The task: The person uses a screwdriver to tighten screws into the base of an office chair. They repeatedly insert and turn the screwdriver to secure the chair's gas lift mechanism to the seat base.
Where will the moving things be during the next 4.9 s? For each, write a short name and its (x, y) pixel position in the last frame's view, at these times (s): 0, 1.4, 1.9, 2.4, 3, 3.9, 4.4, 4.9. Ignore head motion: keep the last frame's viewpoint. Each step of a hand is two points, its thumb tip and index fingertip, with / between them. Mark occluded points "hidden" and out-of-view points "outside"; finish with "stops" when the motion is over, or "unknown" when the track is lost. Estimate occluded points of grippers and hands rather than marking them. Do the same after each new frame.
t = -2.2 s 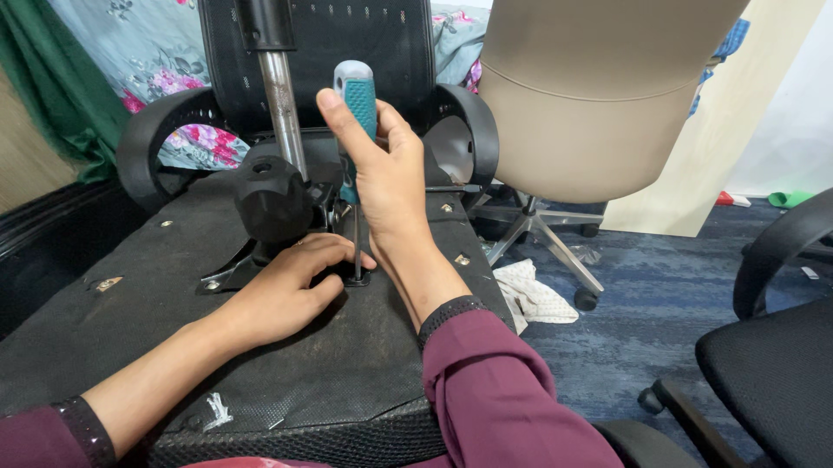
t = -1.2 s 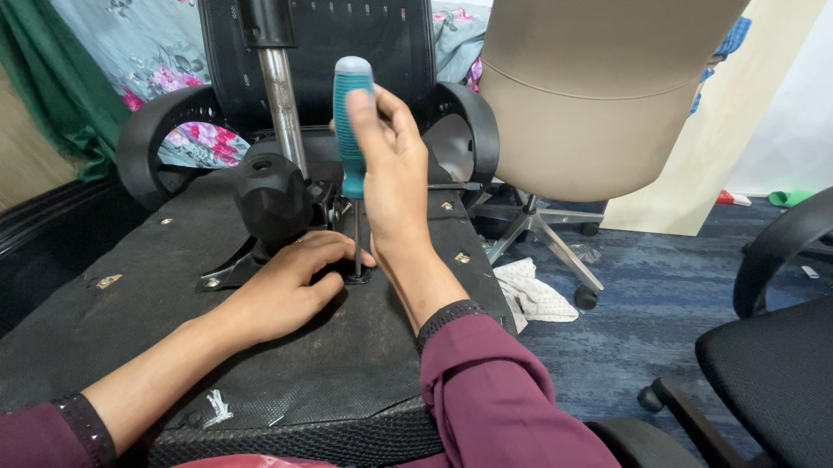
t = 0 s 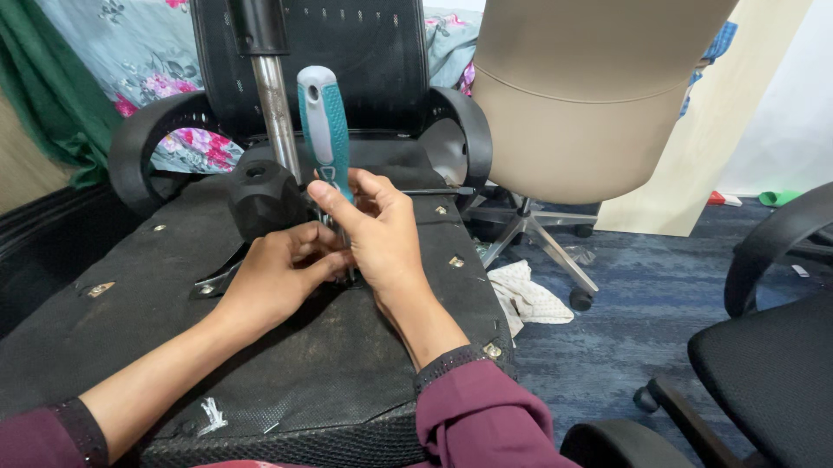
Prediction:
teal and grey screwdriver: (329, 159) (342, 158) (356, 158) (349, 158) (345, 159) (364, 160) (397, 163) (423, 182)
left hand: (345, 260)/(345, 255) (345, 252)/(351, 257) (346, 256)/(352, 248) (350, 259)/(345, 256) (347, 259)/(349, 256) (352, 264)/(348, 260) (356, 270)/(356, 263) (356, 278)/(359, 266)
right hand: (319, 188)/(319, 178) (342, 176)/(327, 170) (335, 177)/(328, 166) (330, 178)/(321, 169) (330, 180)/(321, 172) (339, 173)/(331, 163) (377, 144)/(377, 138) (456, 131)/(470, 104)

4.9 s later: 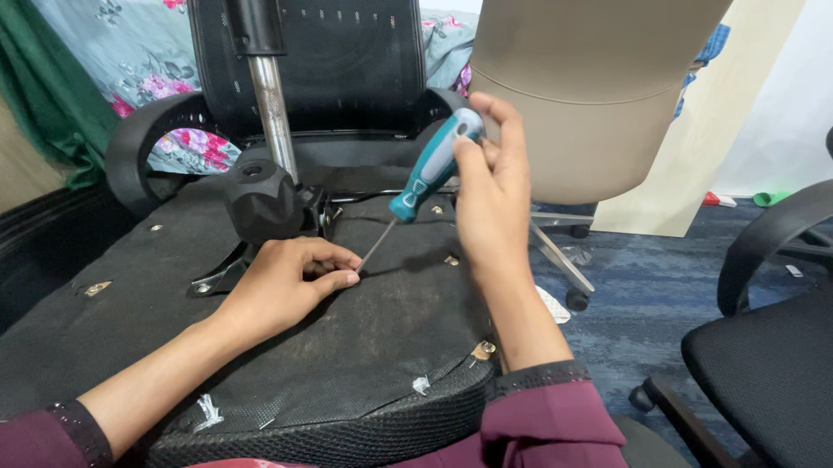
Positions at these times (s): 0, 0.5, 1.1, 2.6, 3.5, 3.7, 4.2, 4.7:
right hand: (453, 133)/(467, 106) (481, 134)/(479, 116) (480, 134)/(480, 111) (482, 131)/(472, 110) (486, 132)/(482, 114) (494, 133)/(482, 113) (492, 127)/(468, 111) (467, 123)/(462, 103)

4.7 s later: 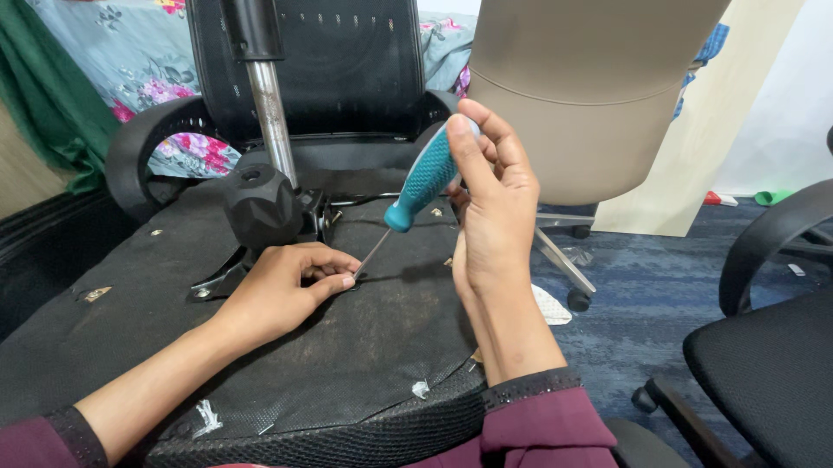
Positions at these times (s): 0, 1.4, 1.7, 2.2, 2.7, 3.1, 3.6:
right hand: (466, 125)/(461, 105) (476, 129)/(465, 113) (470, 124)/(460, 110) (486, 123)/(467, 116) (484, 123)/(469, 112) (485, 131)/(473, 112) (480, 130)/(467, 112)

